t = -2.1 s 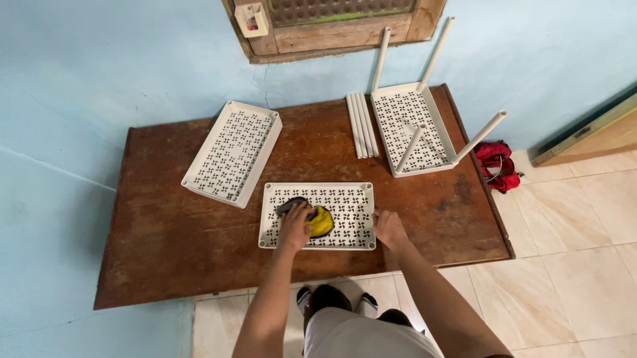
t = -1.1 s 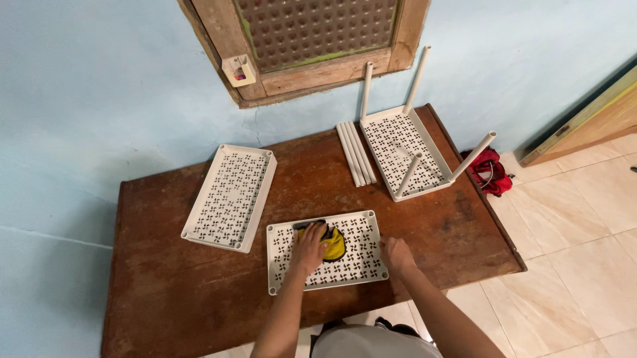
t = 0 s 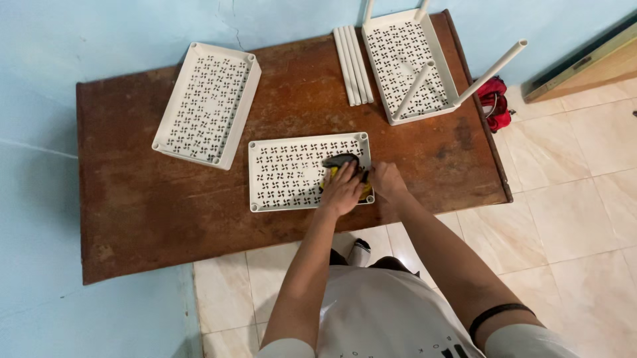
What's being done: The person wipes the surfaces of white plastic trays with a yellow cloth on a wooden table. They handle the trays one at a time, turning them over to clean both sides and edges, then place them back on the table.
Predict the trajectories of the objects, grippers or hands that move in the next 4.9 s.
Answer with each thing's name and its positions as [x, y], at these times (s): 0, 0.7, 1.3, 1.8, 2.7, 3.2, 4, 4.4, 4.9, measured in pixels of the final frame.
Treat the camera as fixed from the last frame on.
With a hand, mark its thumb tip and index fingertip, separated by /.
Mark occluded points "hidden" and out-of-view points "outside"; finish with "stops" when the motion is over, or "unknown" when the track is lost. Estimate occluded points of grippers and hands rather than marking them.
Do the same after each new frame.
white perforated plastic tray: [311, 173] [310, 174] [311, 177] [311, 179] [303, 193] [314, 174] [287, 186] [254, 206] [252, 205]
yellow and grey cloth: [344, 174] [315, 190] [341, 185] [279, 197] [274, 184] [330, 157] [296, 165] [243, 188] [226, 193]
left hand: [362, 185]/[360, 175] [327, 198]/[323, 187] [275, 207]/[264, 187] [258, 216]/[254, 208] [246, 215]/[243, 172] [261, 190]/[249, 161] [239, 196]/[227, 162] [198, 215]/[186, 179] [200, 219]/[184, 186]
right hand: [372, 167]/[373, 170] [369, 165]/[371, 159] [329, 206]/[330, 184] [266, 210]/[267, 198] [261, 201]/[264, 182] [314, 165]/[319, 150] [290, 176]/[299, 160] [242, 204]/[243, 190] [218, 208]/[218, 196]

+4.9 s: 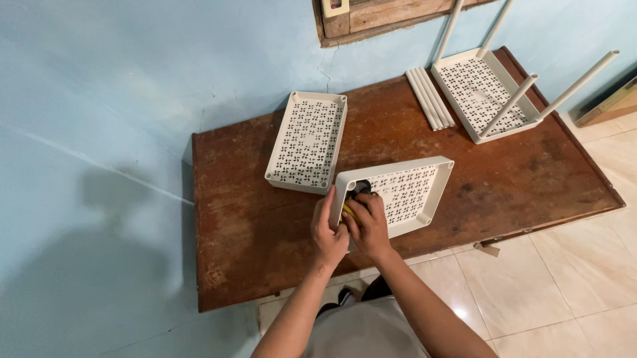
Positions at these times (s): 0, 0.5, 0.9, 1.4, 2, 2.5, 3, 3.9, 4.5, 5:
white perforated plastic tray: [391, 202] [393, 206] [415, 181] [412, 178] [367, 194] [355, 200] [352, 213] [334, 241] [308, 239] [267, 214]
yellow and grey cloth: [355, 200] [450, 186] [387, 173] [415, 157] [410, 151] [343, 204] [404, 187] [312, 232] [285, 235] [359, 230]
left hand: [337, 223]/[333, 188] [331, 215]/[327, 188] [373, 198]/[356, 176] [393, 203]/[365, 179] [326, 218]/[310, 202] [304, 239]/[289, 223] [286, 237]/[299, 235] [282, 235]/[279, 224] [261, 246]/[254, 232] [206, 250]/[199, 233]
right hand: [347, 215]/[350, 203] [456, 183]/[458, 175] [378, 186]/[373, 174] [406, 159]/[401, 157] [404, 145]/[406, 143] [310, 217]/[313, 209] [387, 178]/[392, 173] [302, 236]/[304, 224] [281, 250]/[276, 233] [360, 215]/[364, 207]

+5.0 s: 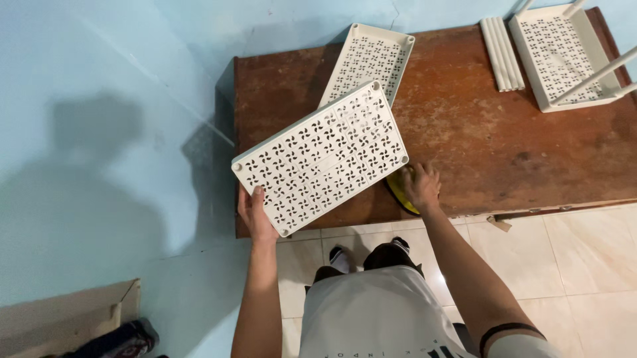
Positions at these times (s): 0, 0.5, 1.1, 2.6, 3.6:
white perforated plastic tray: [323, 160] [439, 175] outside outside outside
yellow and grey cloth: [405, 189] [419, 186] [437, 183] stops
left hand: [261, 189]/[251, 171] [364, 144]/[364, 130] outside/[586, 76] [636, 23]/[610, 14] outside/[622, 33]
right hand: [409, 173]/[414, 165] [530, 144]/[524, 135] outside outside outside

